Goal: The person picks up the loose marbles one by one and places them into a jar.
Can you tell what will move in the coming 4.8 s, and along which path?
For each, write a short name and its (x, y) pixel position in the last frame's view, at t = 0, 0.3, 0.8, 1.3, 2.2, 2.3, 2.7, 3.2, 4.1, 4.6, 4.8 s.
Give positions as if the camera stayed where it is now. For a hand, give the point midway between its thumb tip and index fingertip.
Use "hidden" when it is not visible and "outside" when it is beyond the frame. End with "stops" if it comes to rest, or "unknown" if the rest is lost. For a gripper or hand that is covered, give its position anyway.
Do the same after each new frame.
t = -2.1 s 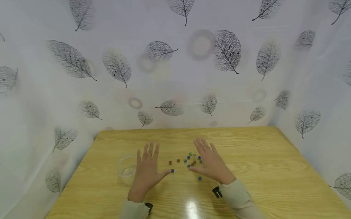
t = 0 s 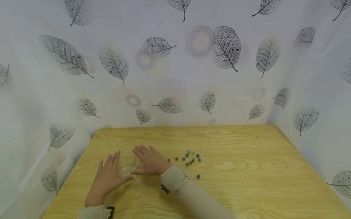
clear plastic jar: (128, 167) (127, 167) (135, 168) (147, 169) (151, 172) stops
left hand: (126, 164) (124, 165) (132, 166) (144, 167) (148, 166) (148, 166) (147, 166) (146, 167) (150, 167) (147, 167) (146, 167)
right hand: (131, 161) (128, 163) (136, 164) (148, 165) (154, 168) stops

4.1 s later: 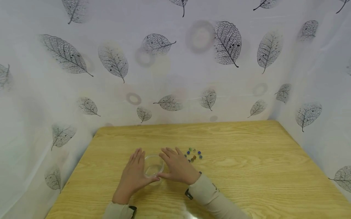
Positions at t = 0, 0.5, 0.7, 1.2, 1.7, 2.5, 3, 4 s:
right hand: (157, 165) (157, 165) (157, 165) (158, 165) (158, 165) (168, 158) (181, 153) (198, 150)

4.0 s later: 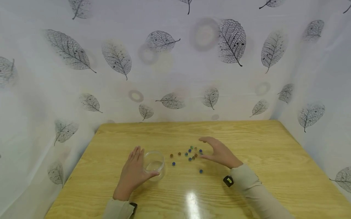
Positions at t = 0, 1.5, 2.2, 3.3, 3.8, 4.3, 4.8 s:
right hand: (200, 149) (202, 154) stops

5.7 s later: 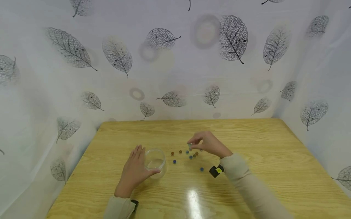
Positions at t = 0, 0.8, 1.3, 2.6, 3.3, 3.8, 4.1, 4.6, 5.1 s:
blue-green glass marble: (190, 145) (168, 153) (163, 155) hidden (148, 167) stops
right hand: (188, 147) (165, 155) (160, 158) (160, 157) (178, 152) (195, 149) (201, 148) stops

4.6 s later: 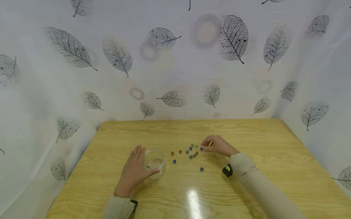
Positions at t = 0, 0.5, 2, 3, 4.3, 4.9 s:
dark blue glass marble: (202, 148) (202, 148) (202, 148) (202, 148) (203, 145) (195, 146)
right hand: (203, 149) (201, 149) (200, 151) (201, 151) (202, 147) (193, 148)

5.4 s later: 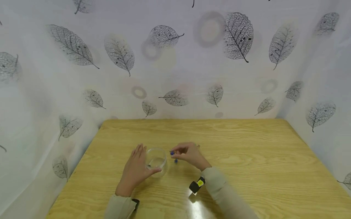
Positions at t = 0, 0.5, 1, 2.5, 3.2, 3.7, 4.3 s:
dark blue glass marble: (172, 153) (161, 155) hidden (162, 173) stops
right hand: (170, 155) (159, 157) (160, 157) (199, 154) (202, 162) (202, 166) (202, 168)

